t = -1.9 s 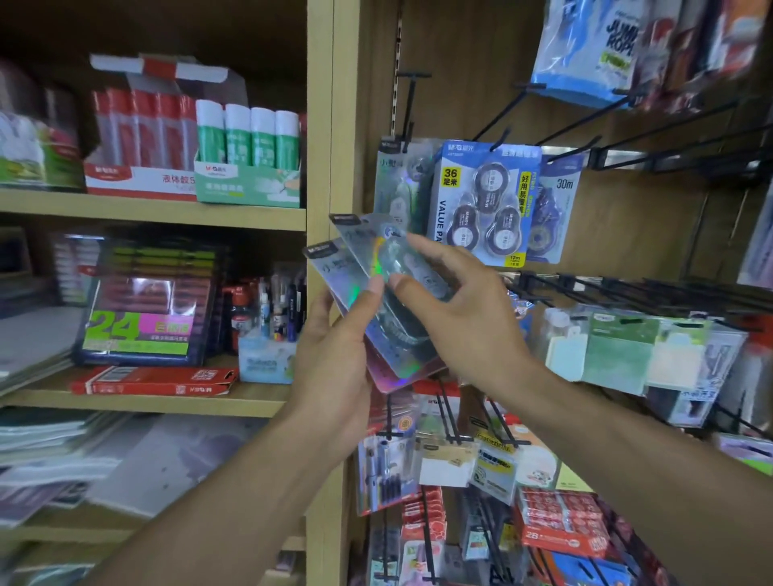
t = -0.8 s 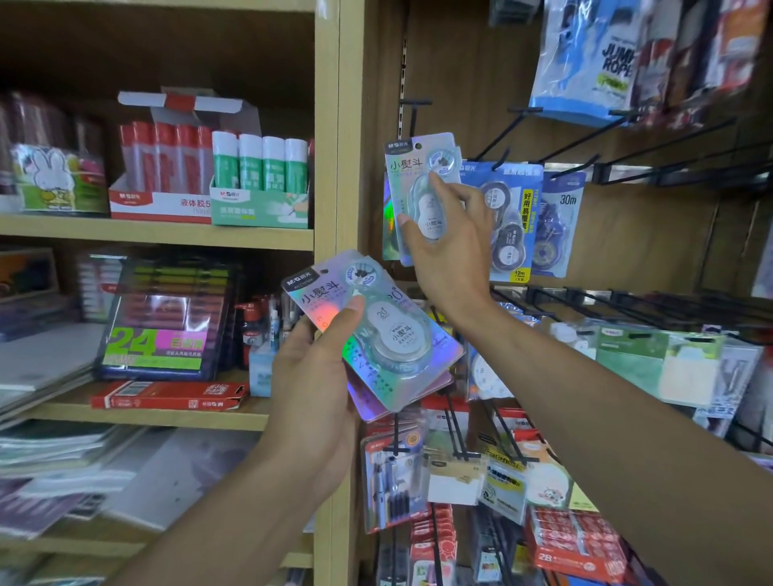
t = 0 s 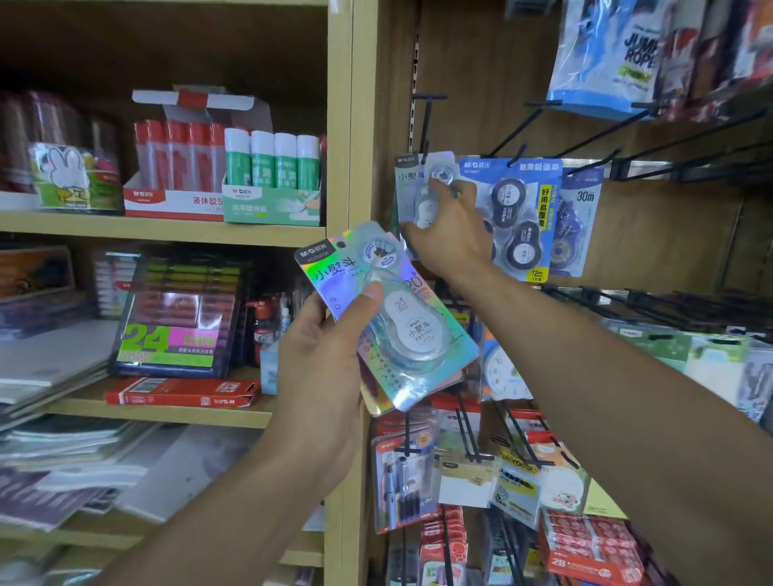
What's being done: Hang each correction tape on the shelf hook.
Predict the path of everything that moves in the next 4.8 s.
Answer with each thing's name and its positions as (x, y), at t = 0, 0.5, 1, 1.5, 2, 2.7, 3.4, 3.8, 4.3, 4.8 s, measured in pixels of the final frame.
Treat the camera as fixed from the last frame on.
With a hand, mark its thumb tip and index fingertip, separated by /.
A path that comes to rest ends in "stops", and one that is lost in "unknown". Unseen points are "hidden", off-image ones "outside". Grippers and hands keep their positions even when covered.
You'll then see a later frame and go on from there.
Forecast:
green holographic correction tape pack: (389, 314) (376, 311) (404, 322) (428, 291) (423, 253) (437, 196) (425, 204) (420, 198) (421, 203) (423, 190)
pink holographic correction tape pack: (374, 399) (358, 393) (392, 397) (393, 331) (382, 331) (367, 326) (353, 321) (358, 330) (375, 330) (400, 280)
left hand: (380, 290)/(381, 267) (362, 288)/(366, 266) (399, 304)/(392, 283) (394, 308)/(396, 278) (358, 322)/(376, 288) (336, 309)/(353, 276) (322, 302)/(344, 273) (331, 307)/(356, 282) (346, 312)/(368, 287) (377, 278)/(390, 252)
right hand: (404, 222)/(432, 181) (400, 226)/(430, 179) (426, 295)/(425, 264) (437, 330)/(429, 262) (421, 288)/(430, 236) (421, 217)/(447, 174) (409, 214)/(433, 175) (403, 219)/(422, 195) (416, 218)/(417, 191) (401, 348)/(417, 281)

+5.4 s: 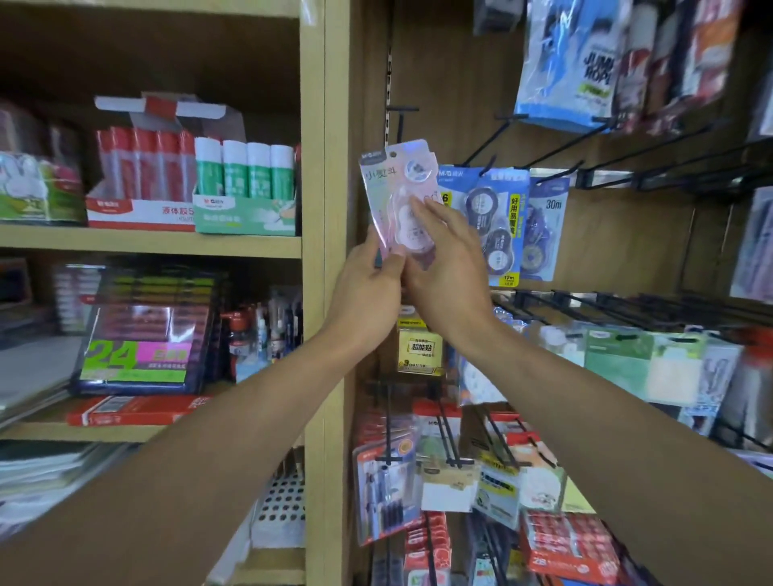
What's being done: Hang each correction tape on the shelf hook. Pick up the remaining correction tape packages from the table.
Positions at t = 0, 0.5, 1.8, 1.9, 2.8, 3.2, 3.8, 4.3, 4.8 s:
pink holographic correction tape pack: (405, 205) (407, 200) (392, 217) (394, 217) hidden hidden hidden hidden hidden
left hand: (404, 241)/(406, 221) (403, 243)/(410, 253) (371, 245)/(398, 252) (370, 250)/(394, 244) outside outside outside outside outside
right hand: (407, 254)/(414, 200) (394, 243)/(411, 187) (388, 241)/(390, 228) (390, 245)/(391, 231) outside outside outside outside outside

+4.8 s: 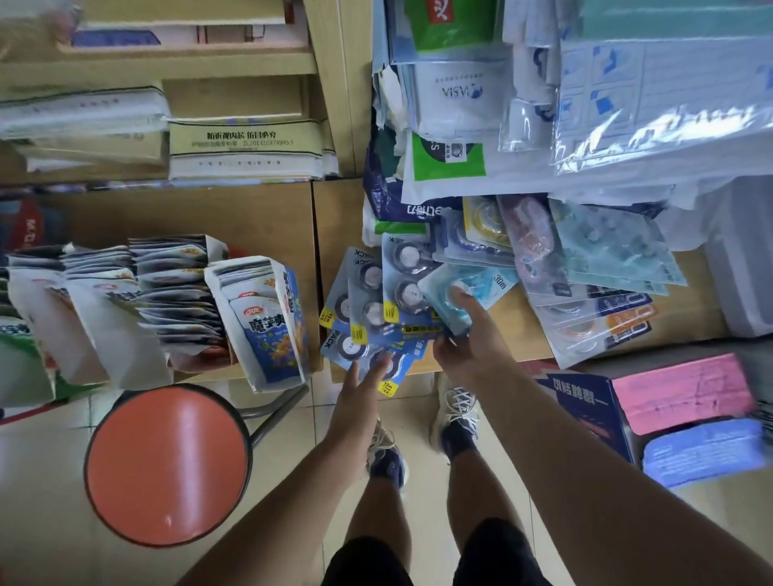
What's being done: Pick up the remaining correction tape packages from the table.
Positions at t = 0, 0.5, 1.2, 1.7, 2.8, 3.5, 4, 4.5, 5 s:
stack of blue correction tape value packs: (380, 308) (382, 328) (385, 345) (376, 345) (403, 380) (411, 364) (426, 387) (421, 392) (407, 381)
light blue 30m correction tape pack: (469, 290) (453, 330) (390, 282) (346, 292) (389, 324) (400, 306) (421, 330) (421, 343) (394, 326)
pink holographic correction tape pack: (534, 245) (534, 245) (534, 245) (534, 245) (534, 245) (534, 245) (534, 245) (534, 245) (515, 242)
left hand: (386, 348)/(360, 349) (398, 359)/(367, 363) (343, 365)/(360, 383) (356, 364)/(373, 371) (341, 357)/(378, 359) (348, 350)/(362, 354) (384, 353)/(389, 373) (437, 368)/(407, 349) (400, 349)/(385, 337)
right hand: (444, 292)/(439, 303) (434, 359)/(439, 339) (396, 316)/(437, 261) (355, 313)/(391, 280) (404, 352)/(403, 326) (409, 330)/(405, 308) (422, 353)/(424, 332) (432, 332)/(421, 326) (520, 241)/(501, 265)

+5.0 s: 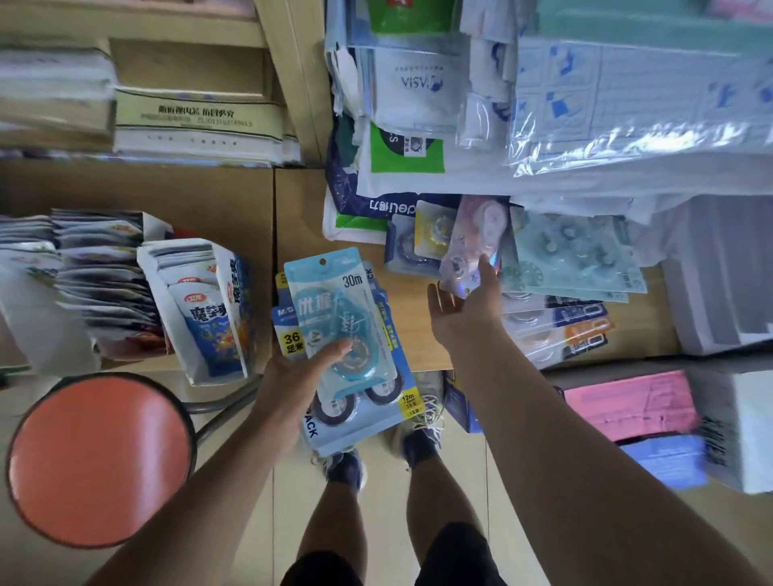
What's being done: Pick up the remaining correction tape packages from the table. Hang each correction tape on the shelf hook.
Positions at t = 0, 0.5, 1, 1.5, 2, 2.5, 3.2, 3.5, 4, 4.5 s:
stack of blue correction tape value packs: (348, 381) (339, 374) (326, 376) (330, 373) (325, 381) (325, 384) (248, 530) hidden hidden hidden
light blue 30m correction tape pack: (341, 323) (331, 316) (321, 318) (328, 315) (325, 326) (326, 326) (221, 408) hidden hidden hidden
pink holographic correction tape pack: (475, 245) (469, 265) (433, 261) (420, 241) (423, 316) (407, 284) (496, 292) hidden hidden hidden
yellow 30m correction tape pack: (435, 230) (435, 230) (440, 252) (428, 246) (445, 321) (414, 314) (538, 367) hidden hidden hidden
purple 30m correction tape pack: (407, 246) (407, 246) (407, 246) (407, 246) (407, 246) (413, 240) (467, 218) hidden hidden hidden
left hand: (348, 348)/(333, 334) (343, 339)/(328, 325) (336, 335)/(307, 305) (337, 338)/(319, 316) (334, 350)/(314, 331) (332, 350)/(310, 329) (226, 480)/(231, 410) unknown
right hand: (479, 244)/(462, 268) (465, 265)/(451, 274) (451, 281)/(452, 283) (432, 241)/(432, 250) (432, 321)/(432, 325) (416, 295)/(410, 292) (531, 317)/(519, 310) unknown

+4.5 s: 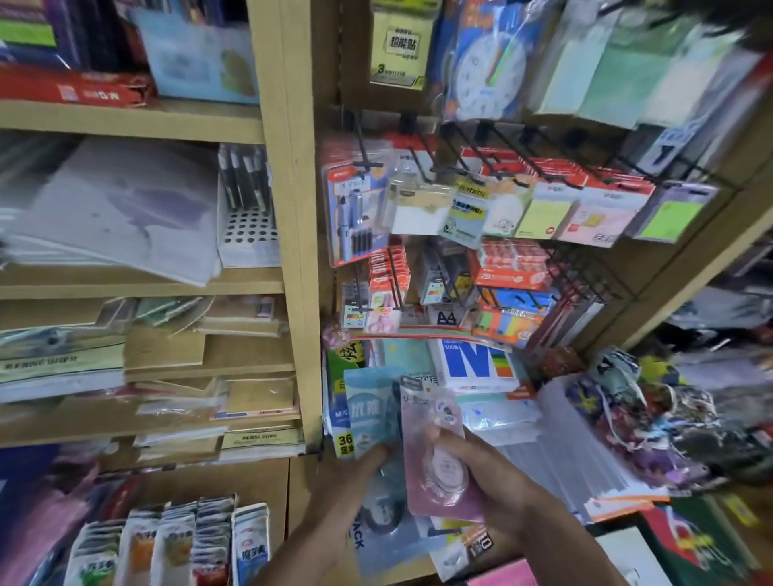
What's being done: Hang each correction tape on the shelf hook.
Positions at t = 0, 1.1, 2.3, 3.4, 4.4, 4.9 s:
stack of blue correction tape value packs: (389, 514) (435, 475) (434, 514) (422, 525) (406, 491) (429, 462)
light blue 30m correction tape pack: (374, 423) (388, 392) (363, 407) (328, 389) (303, 387) (320, 362)
pink holographic correction tape pack: (437, 453) (471, 362) (442, 413) (441, 392) (434, 377) (439, 339)
yellow 30m correction tape pack: hidden (450, 401) (402, 434) (392, 441) (356, 424) (356, 401)
purple 30m correction tape pack: hidden (419, 358) hidden (463, 472) (404, 454) (401, 413)
left hand: (394, 451)/(386, 447) (420, 407)/(404, 395) (394, 417)/(407, 410) (361, 415)/(374, 405) (344, 407)/(373, 399) (354, 385)/(379, 391)
right hand: (420, 442)/(409, 432) (459, 339)/(451, 339) (418, 402)/(423, 375) (413, 381)/(407, 381) (425, 355)/(410, 362) (431, 314)/(420, 327)

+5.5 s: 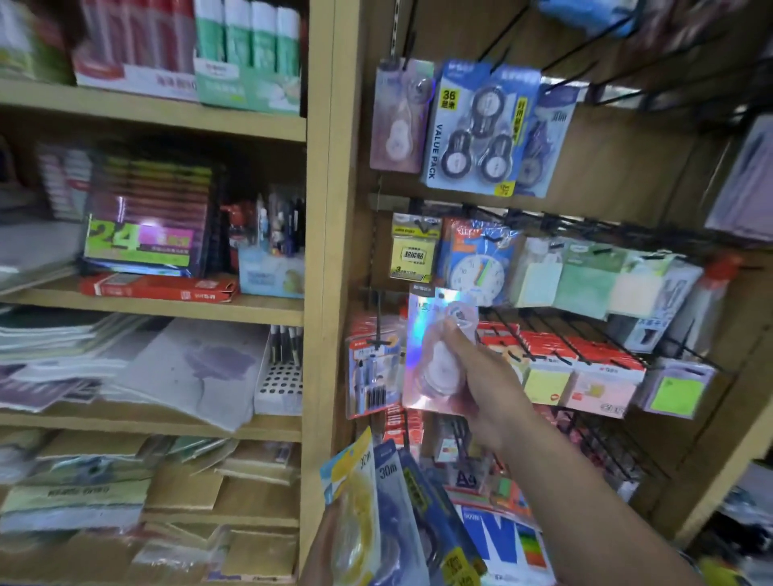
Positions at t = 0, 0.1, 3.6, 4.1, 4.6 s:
stack of blue correction tape value packs: hidden hidden (456, 432) (469, 480) (446, 487)
light blue 30m correction tape pack: hidden hidden (321, 339) (360, 356) (370, 356)
yellow 30m correction tape pack: hidden hidden (383, 356) (422, 389) (445, 387)
purple 30m correction tape pack: hidden hidden (435, 379) (473, 441) (486, 461)

